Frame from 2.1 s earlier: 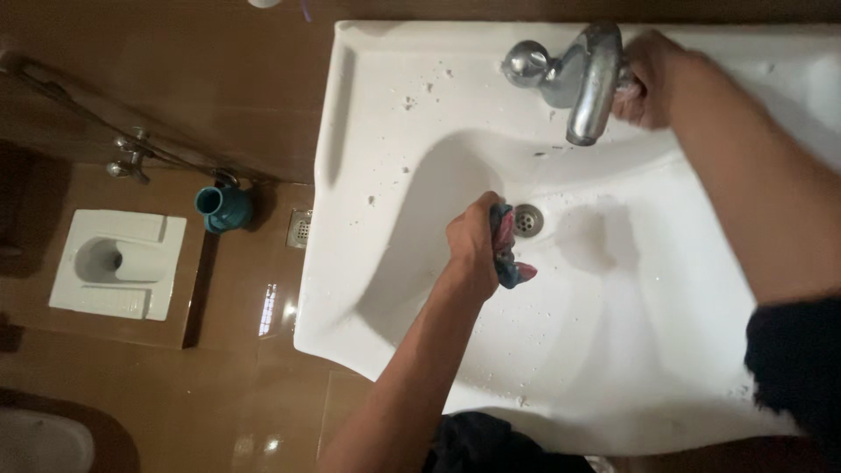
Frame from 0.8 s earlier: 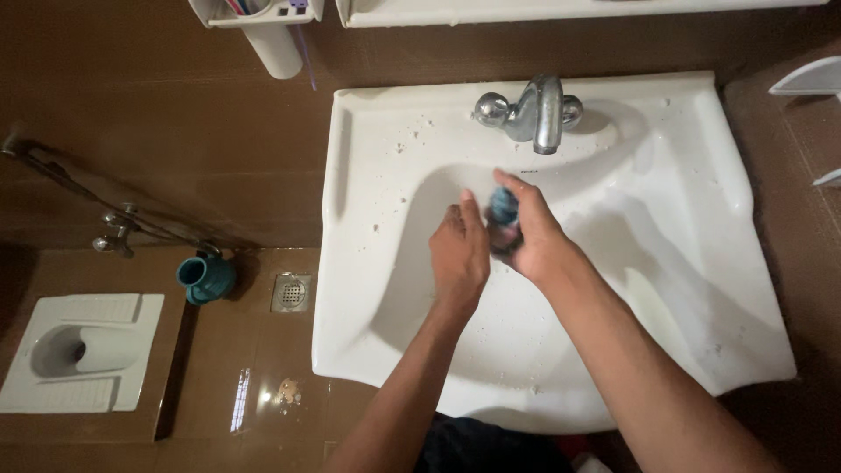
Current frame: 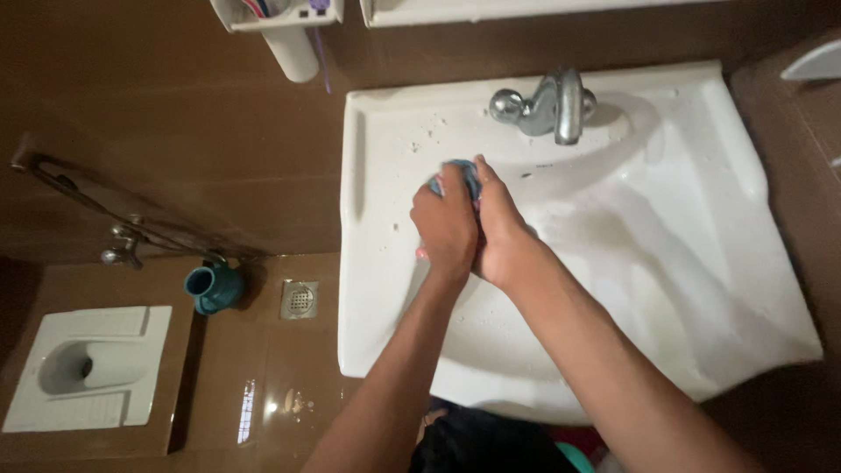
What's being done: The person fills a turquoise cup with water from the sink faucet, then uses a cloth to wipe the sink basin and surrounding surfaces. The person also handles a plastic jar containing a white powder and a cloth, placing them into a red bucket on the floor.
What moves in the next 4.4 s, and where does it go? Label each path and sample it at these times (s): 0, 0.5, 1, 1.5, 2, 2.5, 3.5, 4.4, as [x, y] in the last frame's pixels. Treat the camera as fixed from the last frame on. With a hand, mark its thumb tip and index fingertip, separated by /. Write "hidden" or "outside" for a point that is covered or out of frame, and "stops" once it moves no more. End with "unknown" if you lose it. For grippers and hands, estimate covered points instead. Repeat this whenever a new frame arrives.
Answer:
blue and pink cloth: [457, 180] [419, 179] [395, 125] [343, 173] [382, 140] [331, 142] [308, 145] [295, 147]
left hand: [452, 159]/[455, 175] [378, 181]/[377, 174] [283, 186]/[289, 180] [289, 165]/[297, 160] [269, 157]/[275, 147] [273, 148]/[276, 143] [271, 154]/[282, 147] [273, 164]/[279, 147]
right hand: [482, 158]/[441, 185] [422, 161]/[415, 167] [390, 145]/[404, 113] [322, 194]/[330, 157] [366, 140]/[406, 118] [326, 157]/[350, 125] [316, 156]/[314, 121] [303, 152]/[322, 130]

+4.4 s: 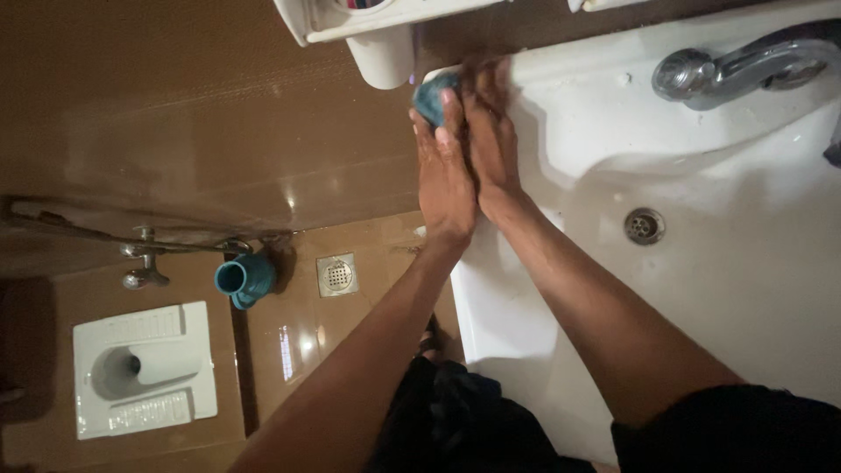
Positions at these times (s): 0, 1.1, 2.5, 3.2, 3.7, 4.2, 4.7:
blue and pink cloth: [438, 99] [538, 86] [505, 58] [484, 72] [459, 84] [432, 110] [441, 148]
left hand: [448, 133]/[422, 103] [451, 139]/[428, 121] [442, 138]/[419, 131] [444, 142]/[419, 132] [443, 145]/[423, 130] [424, 140]/[442, 124] [438, 169]/[423, 151]
right hand: [454, 104]/[469, 66] [513, 90]/[581, 56] [498, 74]/[505, 82] [478, 77]/[485, 82] [459, 100]/[450, 65] [444, 142]/[428, 95] [459, 192]/[463, 132]

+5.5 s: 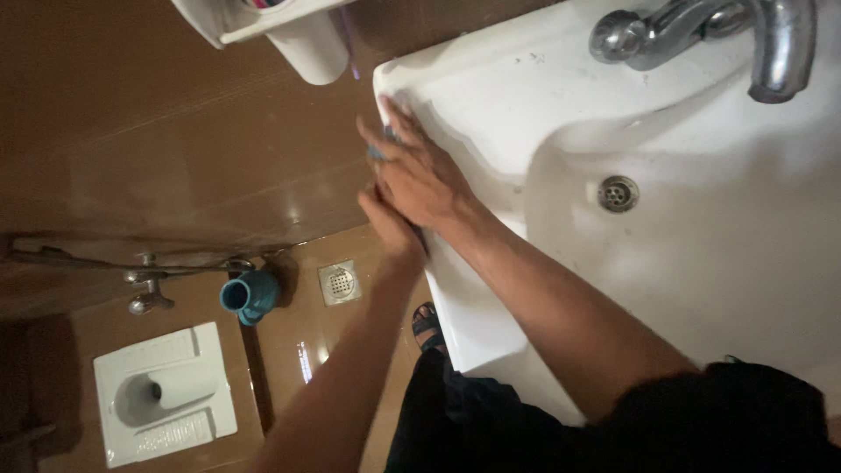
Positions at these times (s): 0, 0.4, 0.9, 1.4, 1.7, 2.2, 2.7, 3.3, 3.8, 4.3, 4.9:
blue and pink cloth: [382, 147] [417, 152] [400, 148] [372, 115] [376, 176] [393, 262] [402, 310] [466, 367] [597, 429] outside outside
left hand: [362, 183]/[394, 158] [394, 134]/[381, 132] [367, 130]/[409, 132] [360, 136]/[382, 125] [372, 188]/[366, 171] [363, 276]/[387, 246] [361, 319]/[399, 295] [435, 353]/[454, 331] [576, 409]/[533, 361] outside/[788, 340] outside
right hand: [378, 177]/[373, 141] [412, 201]/[399, 134] [415, 183]/[398, 133] [386, 140]/[354, 105] [401, 205]/[377, 178] [405, 300]/[383, 276] [418, 355]/[391, 329] [459, 427]/[453, 378] [612, 445]/[605, 415] outside outside

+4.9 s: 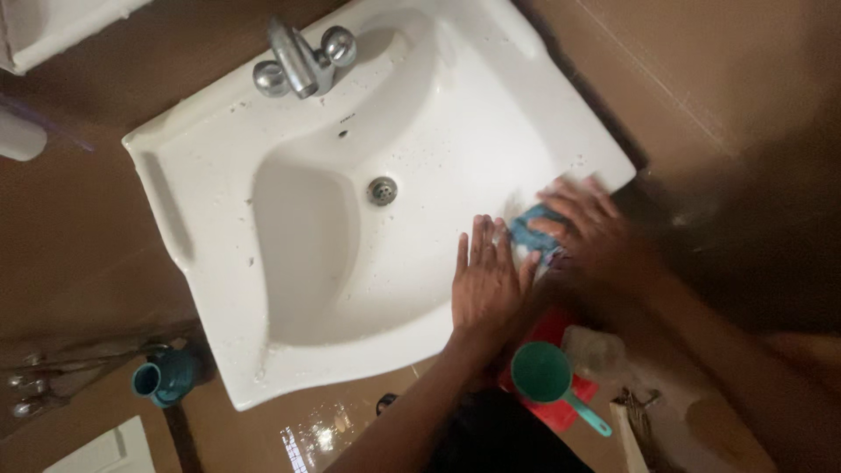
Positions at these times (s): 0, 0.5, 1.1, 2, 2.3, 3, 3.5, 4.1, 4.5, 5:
blue and pink cloth: [539, 233] [518, 213] [558, 181] [579, 116] [544, 127] [659, 118] [609, 146] [629, 129] [629, 151] [584, 84]
left hand: [534, 257]/[496, 225] [488, 211]/[483, 186] [485, 197]/[482, 183] [584, 119]/[542, 99] [553, 105]/[544, 122] [551, 123]/[548, 147] [536, 137]/[538, 159] [524, 135]/[522, 152] stops
right hand: [544, 261]/[537, 219] [505, 271]/[519, 189] [547, 217]/[557, 164] [606, 81]/[566, 115] [570, 107]/[555, 125] [644, 139]/[692, 111] [579, 183]/[613, 139] [591, 174]/[634, 126] [574, 198]/[631, 145] [550, 138]/[583, 74]

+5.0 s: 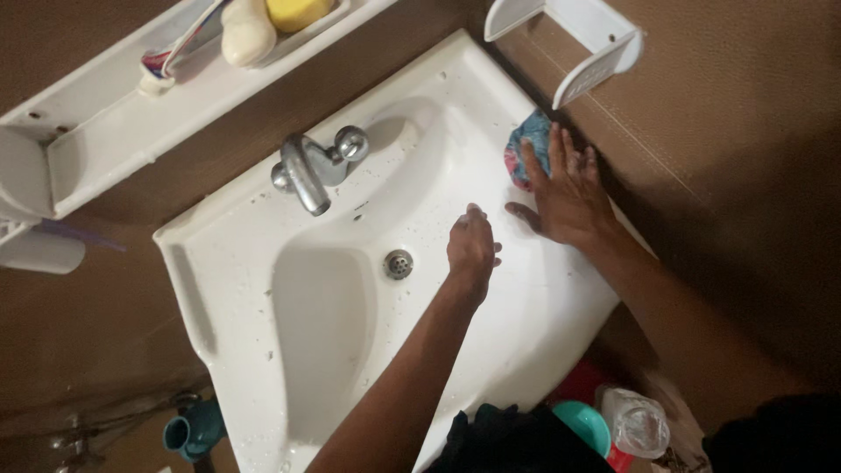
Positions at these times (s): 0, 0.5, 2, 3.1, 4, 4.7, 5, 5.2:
blue and pink cloth: [530, 150] [529, 184] [438, 156] [442, 138] [444, 132] [398, 170] [371, 188] [362, 195]
left hand: [472, 207]/[480, 218] [439, 203]/[456, 212] [417, 244]/[439, 259] [424, 241]/[443, 257] [423, 238]/[442, 252] [410, 242]/[431, 256] stops
right hand: [503, 207]/[529, 139] [501, 246]/[528, 179] [427, 197]/[436, 149] [457, 150]/[448, 122] [465, 138]/[458, 121] [421, 167]/[398, 151] [392, 182]/[371, 175] [380, 201]/[361, 195]

